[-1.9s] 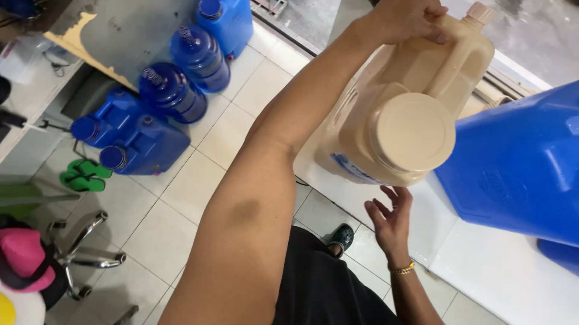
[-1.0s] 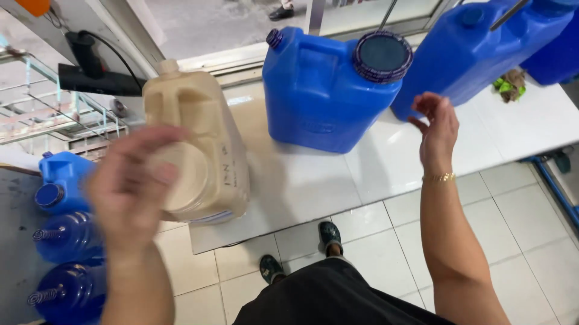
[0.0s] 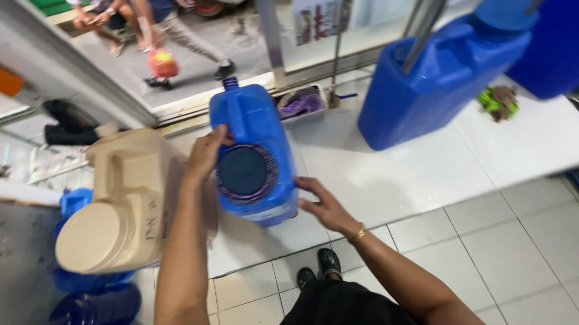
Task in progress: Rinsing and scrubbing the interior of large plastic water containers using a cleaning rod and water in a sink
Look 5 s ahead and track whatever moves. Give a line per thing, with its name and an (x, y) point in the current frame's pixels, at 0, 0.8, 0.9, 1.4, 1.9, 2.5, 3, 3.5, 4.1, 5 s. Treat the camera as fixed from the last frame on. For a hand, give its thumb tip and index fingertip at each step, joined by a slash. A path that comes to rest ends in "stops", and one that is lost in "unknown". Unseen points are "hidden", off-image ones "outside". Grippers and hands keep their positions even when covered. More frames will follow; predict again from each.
medium blue plastic jug: (439, 81) (439, 81) (439, 81) (389, 137) (402, 147) (363, 171) (381, 160) (385, 151) (405, 142) (405, 142)
teal-blue jug cap: (505, 14) (505, 14) (505, 14) (462, 71) (437, 88) (408, 153) (406, 140) stops
blue valve lever: (346, 96) (346, 96) (346, 96) (346, 96) (346, 96) (346, 96) (353, 98) (347, 93) (356, 84) (356, 84)
left hand: (221, 127)/(233, 142) (430, 138)/(409, 109) (453, 98)/(402, 76) (409, 153)/(357, 146) (449, 171)/(421, 159) (390, 197)/(371, 190) (397, 184)/(376, 169) (397, 172)/(376, 157) (408, 173)/(381, 165) unknown
right hand: (298, 201)/(295, 181) (559, 44)/(551, 42) (560, 15)/(554, 8) (466, 96)/(477, 58) (431, 108)/(408, 65) (411, 136)/(409, 141) (360, 90)/(358, 103) (351, 87)/(349, 85) (423, 96)/(419, 91) outside

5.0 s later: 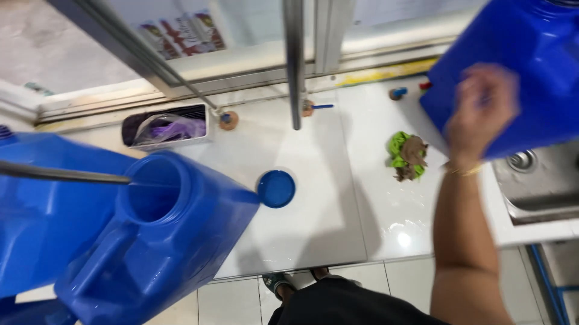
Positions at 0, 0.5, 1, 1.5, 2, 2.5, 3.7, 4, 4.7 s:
dark blue plastic jug: (516, 77) (508, 96) (503, 173) (391, 210) (401, 192) (432, 192) hidden (376, 162) (376, 162)
navy cap with printed seal: hidden (543, 16) (513, 71) (346, 126) (314, 147) (290, 237) (323, 237) stops
translucent inner lid: hidden hidden hidden hidden (395, 196) (395, 196) (392, 254) (303, 235) (319, 234)
right hand: (475, 78)/(471, 73) (578, 60)/outside (555, 145)/outside (401, 167)/(420, 146) (403, 161)/(406, 134) (496, 170)/(474, 140) unknown

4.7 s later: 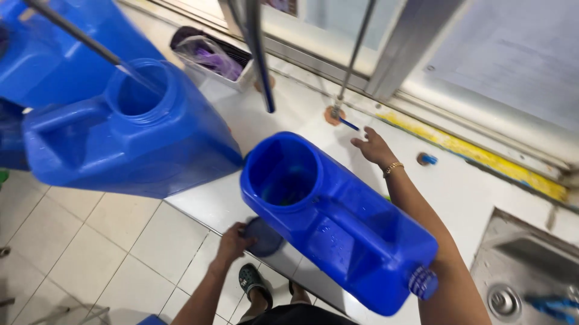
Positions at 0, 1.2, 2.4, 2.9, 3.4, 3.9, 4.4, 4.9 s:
teal-blue jug cap: (252, 171) (252, 171) (211, 207) stops
navy cap with printed seal: (264, 237) (264, 237) (264, 237) (251, 258) (283, 237) stops
translucent inner lid: (261, 237) (277, 242) (277, 242) (267, 243) (288, 233) (273, 246) (273, 246) hidden
blue valve lever: (349, 125) (341, 115) hidden hidden hidden hidden hidden hidden
left hand: (254, 239)/(246, 226) (280, 193)/(239, 159) (211, 229)/(203, 216) (210, 269)/(201, 252) (165, 296)/(164, 287) (178, 293)/(181, 285) (220, 300)/(222, 293) outside/(263, 319)
right hand: (350, 139)/(365, 129) (380, 135)/(376, 112) (453, 311)/(464, 294) (254, 285)/(251, 272) (289, 264)/(287, 247) outside outside outside

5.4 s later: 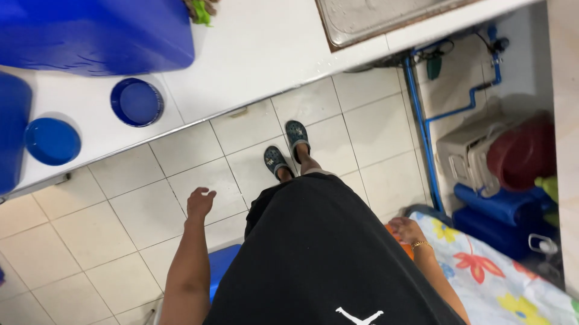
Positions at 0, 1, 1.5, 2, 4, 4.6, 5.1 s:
left hand: (215, 191)/(207, 190) (270, 196)/(262, 194) (300, 166)/(293, 162) (437, 46)/(436, 46) outside outside outside

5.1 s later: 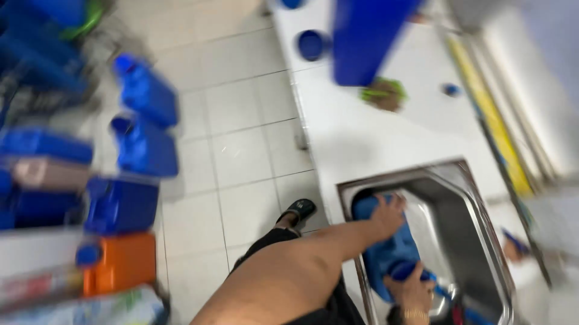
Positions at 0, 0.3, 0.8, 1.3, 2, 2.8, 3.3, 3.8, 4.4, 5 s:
steel-blue plastic jug: (391, 248) (394, 248) (389, 248) (391, 240) (392, 246) (386, 255) (409, 257) (406, 245) (415, 239) (446, 233)
plain dark blue jug cap: (406, 274) (410, 278) (407, 278) (416, 280) (417, 292) outside outside stops
left hand: (399, 219)/(403, 214) (402, 221)/(408, 218) (397, 226)/(401, 220) (374, 218)/(388, 212) (376, 221)/(388, 216) (374, 246)/(387, 243) (391, 235)/(400, 238) (392, 227)/(405, 229) (410, 221)/(422, 226) (450, 219)/(468, 223)
right hand: (385, 281)/(420, 264) (402, 275)/(408, 273) (383, 274)/(406, 268) (381, 291)/(405, 259) (380, 284)/(422, 275) outside outside outside outside outside

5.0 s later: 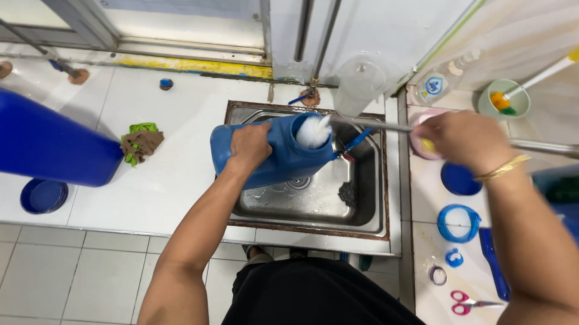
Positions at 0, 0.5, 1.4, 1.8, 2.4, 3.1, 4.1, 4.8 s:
blue valve lever: (299, 97) (299, 97) (311, 103) (308, 101) (301, 98) stops
steel-blue plastic jug: (271, 152) (245, 154) (263, 148) (261, 148) (283, 170) (279, 174) (293, 173) (267, 182)
long metal cleaning brush: (434, 134) (336, 63) (336, 63) (336, 63) (350, 114) (436, 140) (438, 155) (421, 159)
left hand: (259, 146)/(268, 133) (229, 148)/(235, 138) (237, 139)/(248, 137) (234, 138)/(243, 135) (261, 169)/(263, 160) (267, 175)/(268, 168) (267, 186)/(268, 184) (260, 183)/(259, 173)
right hand: (414, 133)/(422, 133) (325, 99)/(321, 111) (306, 107)/(319, 105) (306, 97)/(316, 88) (402, 102)/(378, 119) (445, 124)/(429, 144) (411, 130)/(409, 154) (449, 123)/(435, 150)

